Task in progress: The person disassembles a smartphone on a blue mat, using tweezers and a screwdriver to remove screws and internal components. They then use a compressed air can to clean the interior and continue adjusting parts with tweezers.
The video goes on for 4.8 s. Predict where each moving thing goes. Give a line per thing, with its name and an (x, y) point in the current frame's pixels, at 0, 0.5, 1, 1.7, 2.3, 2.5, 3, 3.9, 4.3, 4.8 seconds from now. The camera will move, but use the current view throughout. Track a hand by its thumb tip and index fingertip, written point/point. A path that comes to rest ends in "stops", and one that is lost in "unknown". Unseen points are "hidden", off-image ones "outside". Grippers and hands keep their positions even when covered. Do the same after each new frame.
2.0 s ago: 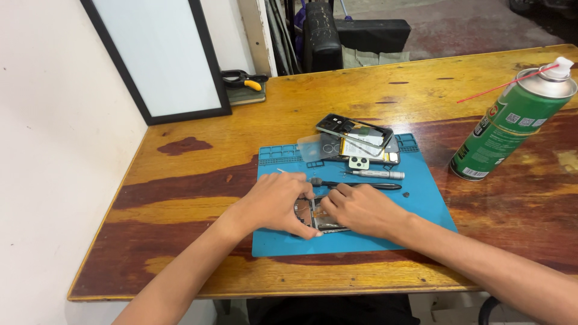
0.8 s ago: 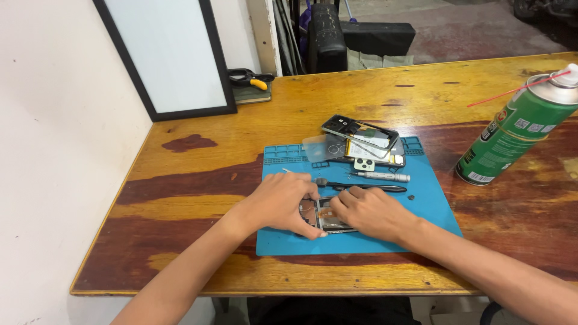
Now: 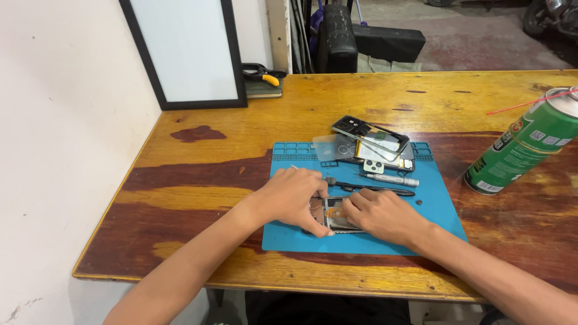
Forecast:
green spray can with red straw: (524, 144) (524, 144) (524, 144) (524, 144) (514, 134) (487, 144) (436, 147) (442, 164) (433, 167) (430, 170)
left hand: (325, 236)/(315, 200) (329, 237)/(321, 194) (343, 247)/(357, 211) (337, 207)/(325, 205) (344, 244)/(326, 215) (345, 244)/(326, 222) (335, 205)/(327, 204) (328, 218)/(331, 215) (335, 213)/(331, 215) (330, 220)/(323, 218)
right hand: (351, 218)/(357, 208) (361, 210)/(367, 202) (377, 197)/(376, 191) outside/(572, 90) outside/(525, 99) (511, 100)/(486, 114) (414, 135)/(424, 129) (387, 154)/(406, 144) (381, 164)/(397, 149) (378, 166)/(393, 149)

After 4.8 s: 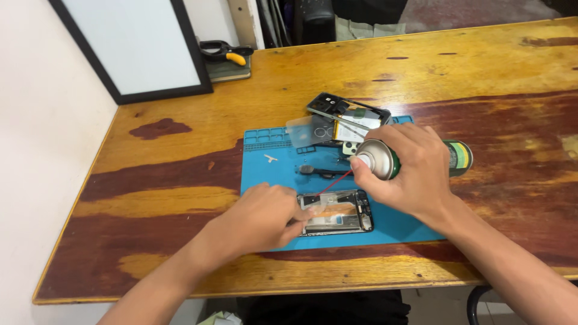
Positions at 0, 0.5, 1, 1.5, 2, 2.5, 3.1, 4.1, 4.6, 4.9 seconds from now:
green spray can with red straw: (412, 159) (441, 137) (490, 115) (489, 120) stops
black cleaning brush: (341, 172) (341, 172) (341, 172) (341, 172) (341, 172) (341, 172) (346, 177) (357, 196) stops
left hand: (307, 220)/(301, 219) (304, 223)/(309, 216) (304, 225)/(308, 217) (300, 233)/(307, 214) (302, 233)/(297, 207) (303, 232)/(304, 204) (311, 267)/(316, 228) (313, 253)/(311, 227) stops
right hand: (353, 160)/(369, 140) (433, 101)/(431, 106) (568, 52)/(500, 70) (459, 163)/(479, 127) (321, 220)/(315, 212) (337, 223)/(316, 220) (352, 187)/(349, 171) (357, 204)/(349, 196) (355, 202)/(348, 196) (358, 203)/(352, 193)

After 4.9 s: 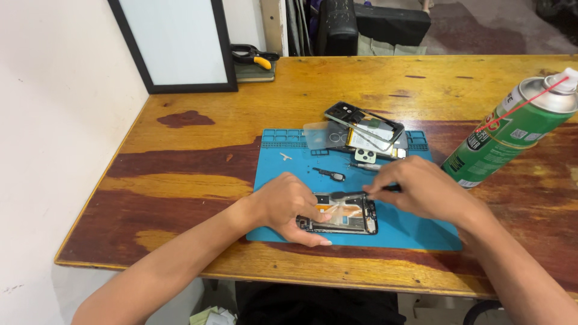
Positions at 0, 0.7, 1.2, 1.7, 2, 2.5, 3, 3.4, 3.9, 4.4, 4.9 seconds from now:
black cleaning brush: (370, 191) (358, 197) (376, 194) (369, 194) (357, 199) (371, 198) (356, 196) (366, 193) (395, 161) (377, 173) (369, 183)
left hand: (324, 243)/(322, 222) (327, 235)/(322, 223) (326, 239)/(323, 223) (312, 233)/(321, 222) (309, 248)/(319, 226) (307, 254)/(317, 226) (307, 255)/(318, 227) (307, 254)/(316, 225) (307, 254)/(318, 226) (328, 193)/(326, 183) (330, 183)/(325, 174)
right hand: (369, 201)/(364, 192) (361, 206)/(352, 196) (369, 203)/(366, 196) (368, 201)/(379, 199) (350, 197)/(370, 200) (358, 204)/(388, 204) (349, 199)/(372, 199) (361, 197)/(381, 193) (403, 152)/(401, 174) (377, 167)/(384, 187) (362, 176)/(377, 194)

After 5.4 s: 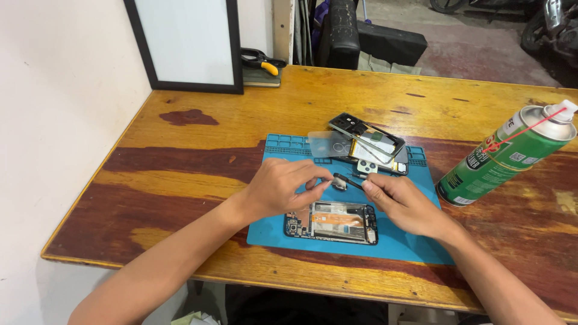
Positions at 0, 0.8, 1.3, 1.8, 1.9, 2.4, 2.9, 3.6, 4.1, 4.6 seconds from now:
black cleaning brush: (368, 190) (369, 190) (371, 188) (369, 191) (369, 191) (375, 189) (360, 203) (362, 204) (376, 203) (356, 206)
left hand: (326, 184)/(327, 178) (325, 179)/(329, 169) (323, 175)/(326, 167) (329, 186)/(328, 176) (328, 183)/(327, 176) (319, 209)/(316, 200) (318, 248)/(319, 224) stops
right hand: (365, 184)/(378, 203) (367, 182)/(380, 203) (368, 182)/(379, 203) (365, 183)/(378, 203) (366, 184)/(377, 203) (366, 190)/(376, 196) (357, 206)/(364, 203) (360, 205)/(368, 200) (362, 212)/(372, 211) (353, 210)/(362, 208)

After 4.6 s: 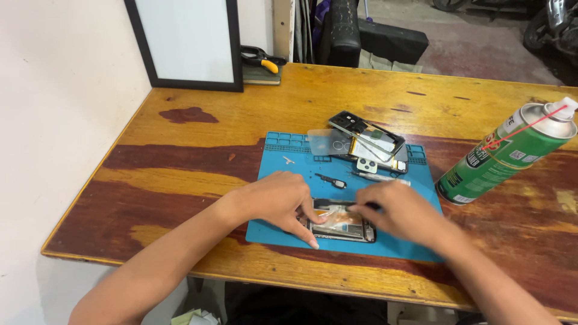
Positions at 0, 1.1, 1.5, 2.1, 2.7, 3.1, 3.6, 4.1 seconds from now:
black cleaning brush: (356, 204) (374, 206) (362, 208) (359, 209) (376, 208) (379, 206) (359, 207) (362, 208)
right hand: (353, 208)/(362, 206) (382, 211)/(373, 203) (360, 210)/(376, 217) (358, 209)/(386, 210) (368, 211)/(398, 213) (372, 208)/(403, 212) (360, 208)/(389, 209) (360, 212)/(389, 210)

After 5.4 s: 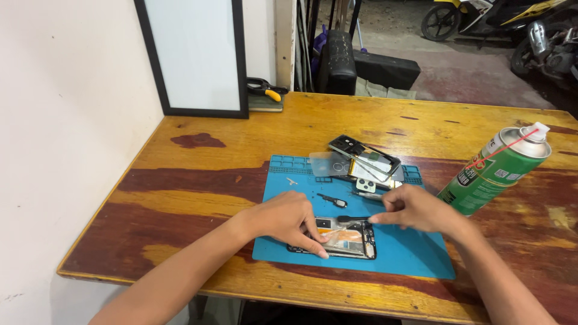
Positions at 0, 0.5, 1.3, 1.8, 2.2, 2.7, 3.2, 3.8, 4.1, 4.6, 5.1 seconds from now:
black cleaning brush: (377, 218) (357, 222) (358, 223) (376, 221) (373, 220) (359, 222) (363, 222) (358, 220) (369, 219) (356, 220) (358, 218)
right hand: (367, 224)/(397, 222) (356, 224)/(386, 222) (359, 226)/(389, 225) (366, 228)/(399, 225) (362, 225)/(395, 222) (358, 222)/(384, 223) (359, 227)/(388, 225) (356, 224)/(380, 224) (359, 226)/(391, 221) (356, 221)/(384, 218) (354, 225)/(385, 220)

